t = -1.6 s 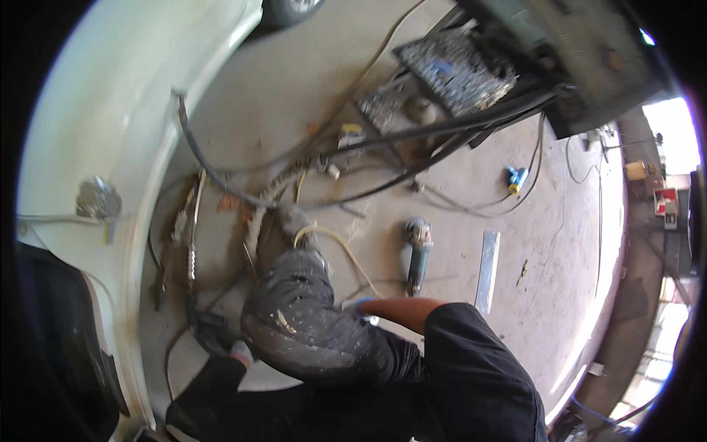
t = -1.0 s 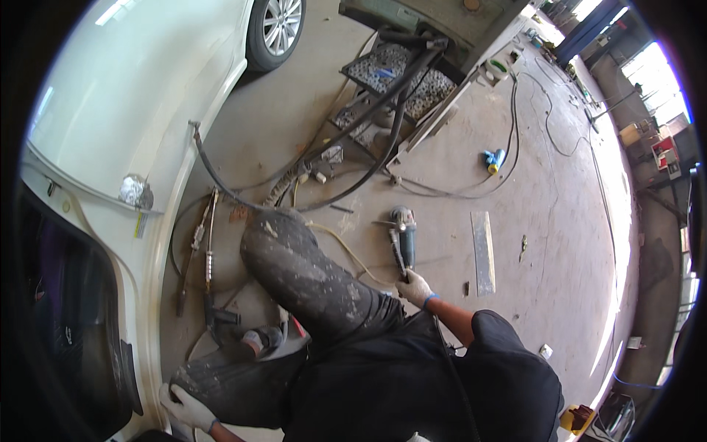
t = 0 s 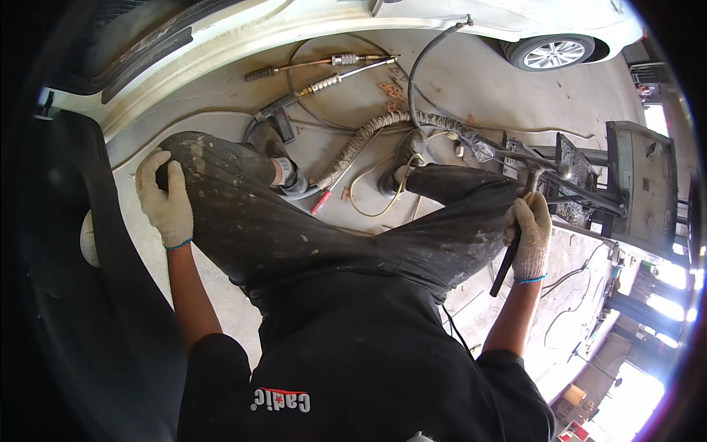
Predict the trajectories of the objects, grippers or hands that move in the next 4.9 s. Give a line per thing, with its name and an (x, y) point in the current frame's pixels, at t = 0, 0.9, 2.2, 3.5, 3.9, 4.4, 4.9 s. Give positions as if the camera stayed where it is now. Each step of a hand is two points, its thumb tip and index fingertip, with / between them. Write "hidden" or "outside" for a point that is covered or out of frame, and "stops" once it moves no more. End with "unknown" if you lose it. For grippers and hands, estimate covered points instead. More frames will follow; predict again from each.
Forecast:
body hammer with black handle: (519, 227) (539, 233) (370, 193) (366, 135) stops
chisel-tip body hammer with blue-taped handle: hidden (278, 297) (214, 239) (383, 34) (377, 25) (371, 29) (371, 29)
left hand: (170, 165)/(164, 154) (284, 299)/(279, 296) (214, 231)/(213, 243) (321, 28)/(326, 22) stops
right hand: (523, 198)/(523, 202) (542, 188)/(543, 198) (354, 176)/(357, 183) (382, 42)/(384, 36) (377, 31)/(379, 27) (377, 36)/(376, 29) (382, 34)/(379, 28)

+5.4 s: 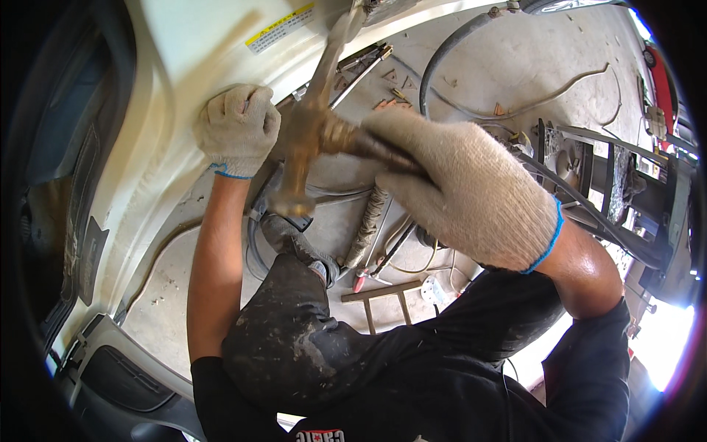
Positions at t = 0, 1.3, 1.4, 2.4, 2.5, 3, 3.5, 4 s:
chisel-tip body hammer with blue-taped handle: (370, 145) (421, 189) (426, 160) (371, 140) (385, 165) (377, 170) (358, 148) (349, 141)
left hand: (260, 102)/(267, 93) (261, 99)/(266, 89) (263, 100)/(267, 88) (247, 119)/(255, 107) stops
right hand: (399, 172)/(384, 137) (429, 196)/(406, 168) (406, 175)/(398, 147) (322, 161)/(327, 111) (325, 164)/(325, 117) (328, 160)/(329, 118) (331, 145)/(333, 116) (329, 140)/(329, 112)

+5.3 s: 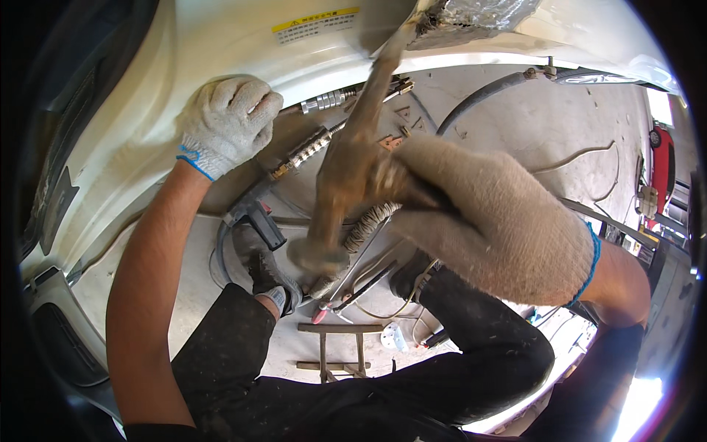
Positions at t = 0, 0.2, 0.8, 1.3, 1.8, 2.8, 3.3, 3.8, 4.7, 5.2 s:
chisel-tip body hammer with blue-taped handle: (409, 188) (417, 161) (413, 200) (420, 176) (417, 148) (450, 191) (484, 195) (491, 194) (473, 155) (426, 186)
left hand: (258, 117)/(269, 103) (259, 116)/(270, 101) (262, 112)/(271, 98) (257, 116)/(268, 103) (261, 113)/(268, 102) (253, 117)/(266, 104) (259, 116)/(269, 105) (260, 119)/(272, 104) (258, 121)/(266, 111) (339, 120)/(382, 88)
right hand: (413, 217)/(416, 189) (403, 201)/(418, 169) (406, 222)/(408, 172) (411, 211)/(408, 167) (406, 215)/(405, 173) (351, 166)/(385, 134) (434, 150)/(422, 136) (435, 153)/(434, 118) (437, 129)/(449, 92) (406, 161)/(400, 152)

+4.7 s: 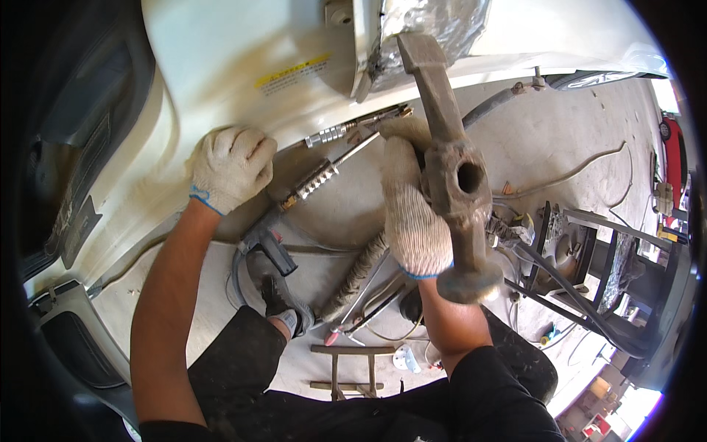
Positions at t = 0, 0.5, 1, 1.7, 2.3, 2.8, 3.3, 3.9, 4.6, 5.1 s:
chisel-tip body hammer with blue-taped handle: (447, 186) (421, 213) (409, 210) (455, 222) (401, 170) (400, 160) (418, 186) (343, 245) (352, 257) (350, 249)
left hand: (261, 158)/(267, 149) (323, 160)/(357, 128) (315, 84)/(410, 37) (284, 84)/(388, 38) (226, 122)/(316, 46) (231, 135)/(307, 58) (367, 67)/(469, 44) (230, 208)/(248, 159) (223, 168)/(232, 136) (425, 116)/(490, 103)
right hand: (408, 164)/(422, 124) (400, 190)/(394, 182) (385, 187)/(384, 179) (410, 182)/(408, 161) (355, 141)/(373, 103) (355, 131)/(378, 92) (422, 140)/(415, 133) (347, 206)/(353, 215) (344, 214)/(346, 221) (343, 208)/(345, 214)

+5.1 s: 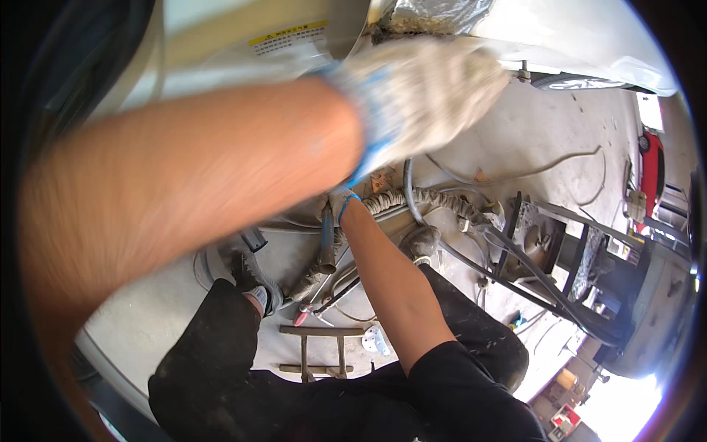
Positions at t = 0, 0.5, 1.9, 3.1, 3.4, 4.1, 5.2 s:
chisel-tip body hammer with blue-taped handle: (328, 227) (306, 209) (275, 203) (311, 236) (304, 230) (290, 230) (358, 241)
left hand: (423, 91)/(485, 86) outside/(411, 25) (367, 48)/(432, 50) (351, 49)/(427, 43) (307, 34)/(390, 34) (182, 154)/(233, 109) (216, 136)/(230, 113)
right hand: (323, 185)/(325, 191) (313, 201)/(307, 202) (289, 175)/(285, 182) (304, 192)/(307, 210) (308, 204)/(305, 210) (301, 191)/(298, 202) (340, 200)/(346, 205)

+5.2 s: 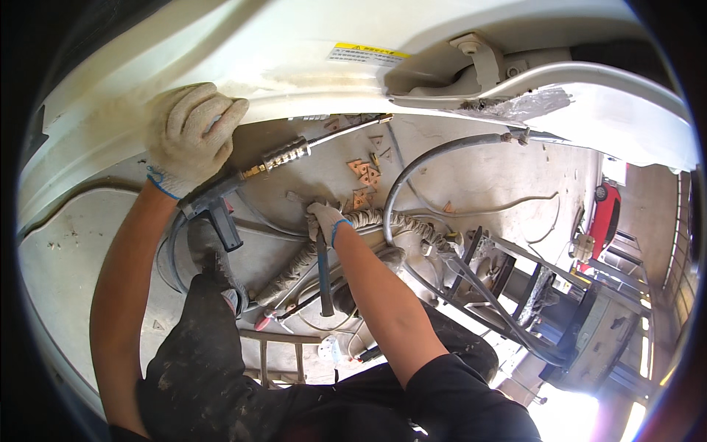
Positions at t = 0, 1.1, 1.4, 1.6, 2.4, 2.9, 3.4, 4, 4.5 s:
chisel-tip body hammer with blue-taped handle: (321, 252) (316, 257) (309, 255) (311, 254) (328, 228) (446, 231) (455, 220) (455, 221) (452, 209)
left hand: (214, 123)/(243, 103) (210, 123)/(237, 101) (209, 118)/(230, 95) (226, 113)/(242, 78) (413, 99)/(424, 70) (413, 92)/(408, 77) (412, 91)/(416, 79) (413, 86)/(427, 66) (420, 87)/(430, 70)
right hand: (308, 208)/(314, 214) (305, 210)/(307, 217) (302, 208)/(301, 218) (301, 205)/(299, 217) (329, 200)/(330, 202) (410, 231)/(426, 190) (428, 235)/(446, 185) (423, 240)/(439, 177) (422, 226)/(443, 167)

